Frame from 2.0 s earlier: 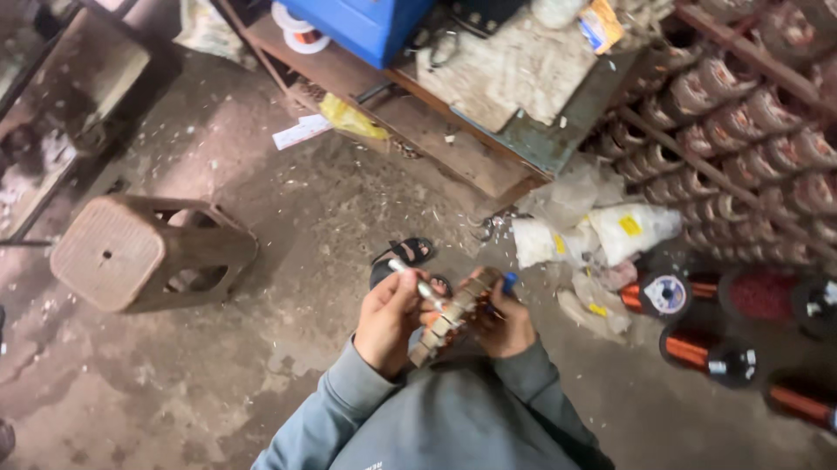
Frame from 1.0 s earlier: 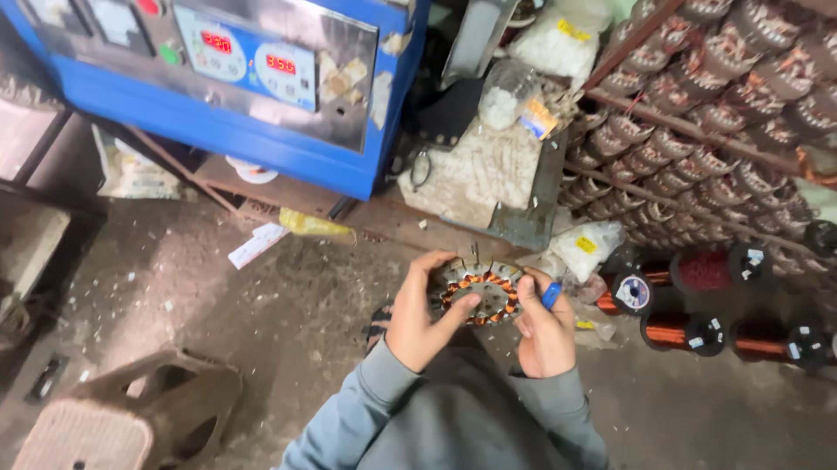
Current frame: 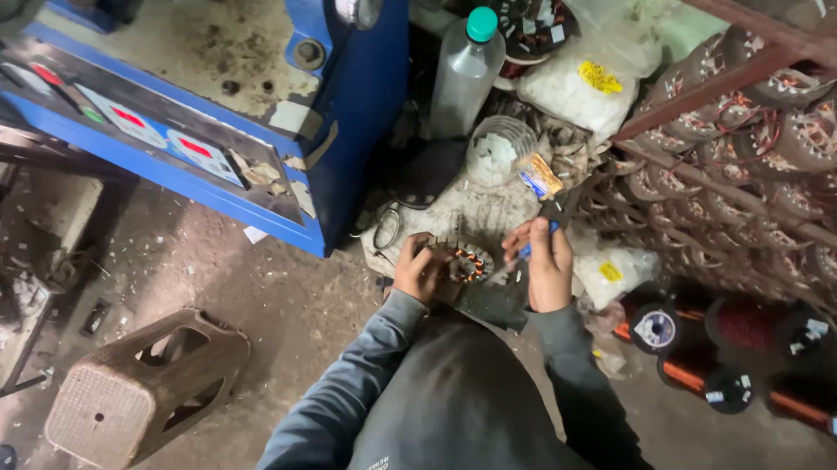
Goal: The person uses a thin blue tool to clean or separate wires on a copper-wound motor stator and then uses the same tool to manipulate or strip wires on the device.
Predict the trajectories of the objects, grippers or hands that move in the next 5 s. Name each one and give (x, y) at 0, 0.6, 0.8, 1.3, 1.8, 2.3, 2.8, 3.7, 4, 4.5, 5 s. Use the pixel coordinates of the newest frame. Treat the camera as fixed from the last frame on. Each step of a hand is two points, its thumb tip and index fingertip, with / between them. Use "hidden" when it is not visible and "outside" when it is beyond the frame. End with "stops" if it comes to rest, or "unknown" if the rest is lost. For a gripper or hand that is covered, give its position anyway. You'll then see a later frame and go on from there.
thin blue-handled screwdriver: (530, 247) (509, 225) (506, 227) (462, 217) (451, 192) (453, 200) (490, 239) (510, 253) (508, 256) (510, 258) (549, 256)
left hand: (439, 265)/(442, 254) (448, 261)/(432, 227) (445, 261)/(440, 229) (451, 260)/(450, 238) (452, 257)/(450, 238) (449, 254)/(450, 233) (452, 260)/(449, 238) (447, 262)/(446, 242) (448, 264)/(446, 244) (449, 267)/(447, 247) (450, 272)/(440, 245)
right hand: (541, 224)/(521, 235) (506, 213)/(505, 216) (503, 217)/(510, 209) (447, 221)/(458, 212) (437, 205)/(445, 189) (435, 206)/(446, 198) (482, 233)/(491, 228) (525, 242)/(527, 246) (524, 246)/(527, 249) (524, 246)/(529, 250) (542, 241)/(546, 246)

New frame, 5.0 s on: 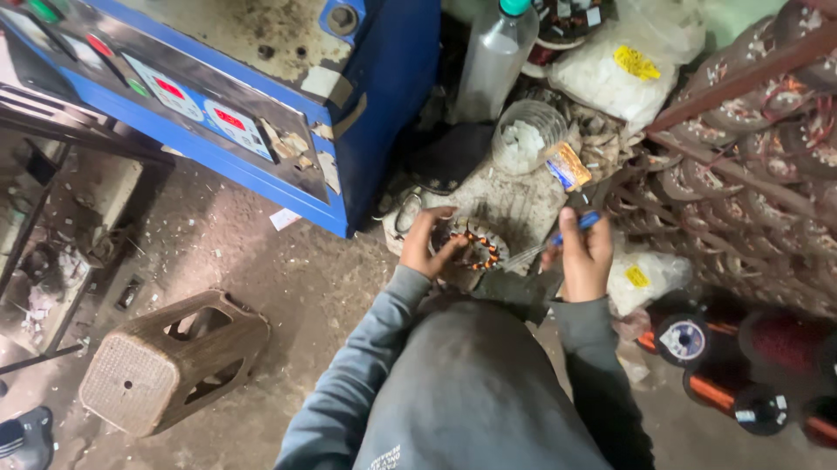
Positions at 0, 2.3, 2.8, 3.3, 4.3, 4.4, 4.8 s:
thin blue-handled screwdriver: (565, 234) hidden hidden hidden (515, 220) stops
left hand: (464, 243)/(456, 215) (447, 231)/(442, 198) (449, 225)/(445, 200) (441, 245)/(428, 216) (466, 252)/(469, 230) (466, 250)/(473, 232) (472, 246)/(476, 233)

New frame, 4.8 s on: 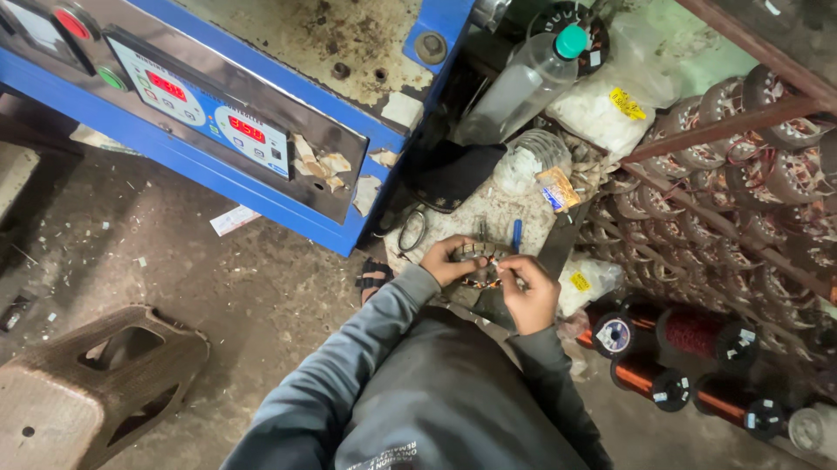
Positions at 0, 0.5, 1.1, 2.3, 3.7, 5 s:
copper-wound motor stator with shaft: (483, 265) (483, 260) (481, 260) (489, 268) (491, 270) (476, 309)
left hand: (483, 265)/(483, 251) (484, 263)/(482, 250) (486, 264)/(482, 249) (489, 279)/(490, 248) (500, 272)/(488, 258) (477, 322)/(473, 298)
right hand: (504, 269)/(504, 265) (506, 266)/(507, 260) (499, 260)/(499, 255) (513, 274)/(505, 268) (499, 263)/(494, 254) (476, 329)/(481, 294)

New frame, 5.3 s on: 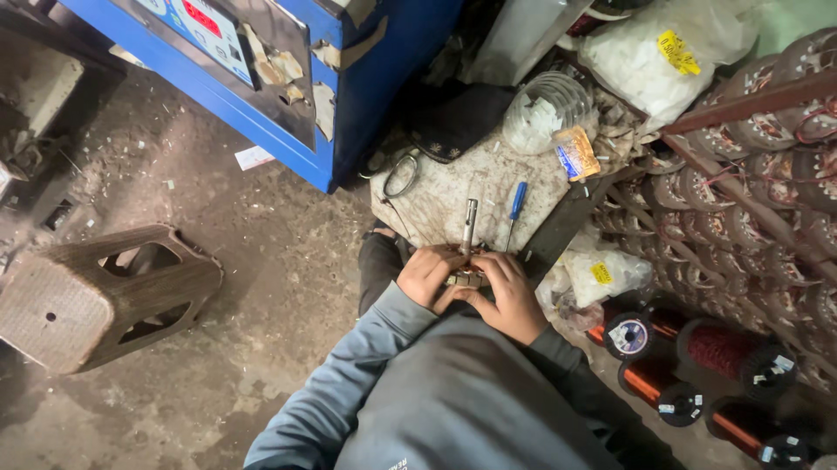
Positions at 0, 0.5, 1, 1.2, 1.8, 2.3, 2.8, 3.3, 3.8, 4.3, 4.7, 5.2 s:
copper-wound motor stator with shaft: (466, 272) (470, 275) (467, 266) (465, 263) (467, 260) (467, 261) (463, 265) (460, 265) (460, 264) (459, 262) (461, 258) (460, 252)
thin blue-handled screwdriver: (514, 214) (514, 214) (514, 214) (517, 205) (550, 221) (505, 260) (483, 272) (466, 255) (463, 255) (486, 263) (515, 251) (523, 234)
left hand: (465, 289)/(462, 259) (465, 289)/(468, 259) (460, 288)/(463, 258) (461, 286)/(462, 256) (466, 285)/(461, 255) (465, 284)/(462, 254) (462, 284)/(468, 255) (460, 284)/(466, 257) (462, 286)/(463, 257) (459, 279)/(458, 251) (459, 281)/(458, 250) (462, 266)/(461, 236)
right hand: (459, 295)/(473, 259) (464, 292)/(477, 262) (514, 209)/(534, 217) (513, 205)/(530, 203) (547, 224)/(572, 193) (510, 271)/(531, 253) (492, 280)/(498, 266) (482, 258)/(483, 247) (482, 253)/(483, 240) (497, 262)/(512, 247) (526, 260)/(560, 235) (540, 248)/(575, 224)

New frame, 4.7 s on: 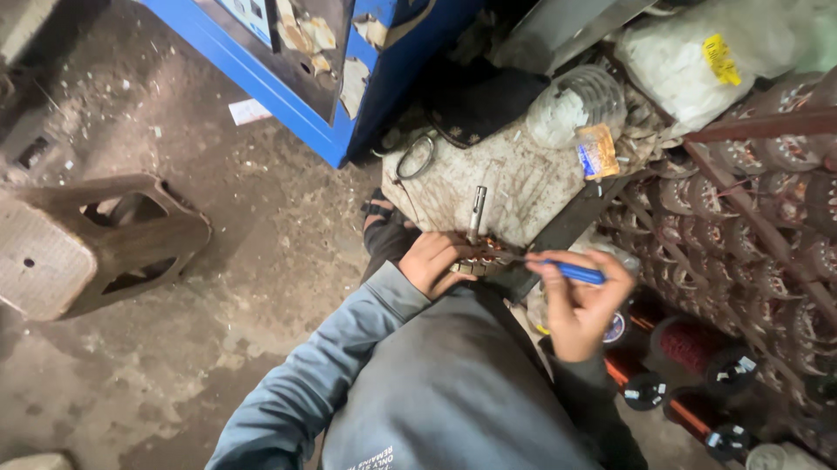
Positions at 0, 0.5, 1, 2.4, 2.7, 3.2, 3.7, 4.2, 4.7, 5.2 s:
copper-wound motor stator with shaft: (476, 257) (476, 250) (462, 246) (449, 259) (449, 261) (447, 262) stops
thin blue-handled screwdriver: (552, 266) (565, 258) (538, 201) (474, 192) (475, 192) (478, 196) (493, 204) stops
left hand: (471, 279)/(474, 249) (476, 265)/(480, 235) (465, 266)/(463, 238) (460, 277)/(467, 251) (460, 276)/(468, 252) (452, 276)/(467, 255) stops
right hand: (546, 268)/(585, 248) (564, 258)/(604, 238) (555, 170)/(542, 156) (483, 145)/(457, 167) (484, 145)/(457, 167) (486, 153)/(466, 175) (510, 162)/(487, 182) (517, 164)/(491, 183) (510, 166)/(488, 185) (508, 167)/(487, 187)

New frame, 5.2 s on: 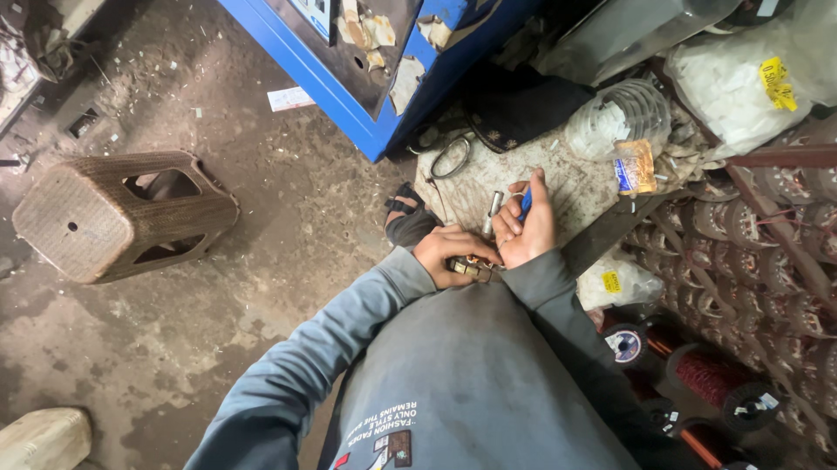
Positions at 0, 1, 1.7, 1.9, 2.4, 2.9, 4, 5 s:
left hand: (473, 278)/(496, 260) (470, 279)/(494, 259) (471, 280)/(492, 260) (470, 280)/(492, 260) (468, 280)/(490, 260) (469, 282)/(489, 262) (464, 281)/(478, 263) (464, 285)/(486, 266)
right hand: (544, 172)/(520, 190) (546, 169)/(520, 186) (544, 169)/(518, 187) (543, 169)/(518, 187) (541, 169)/(515, 188) (539, 169)/(514, 189) (560, 189)/(526, 199) (541, 182)/(508, 199)

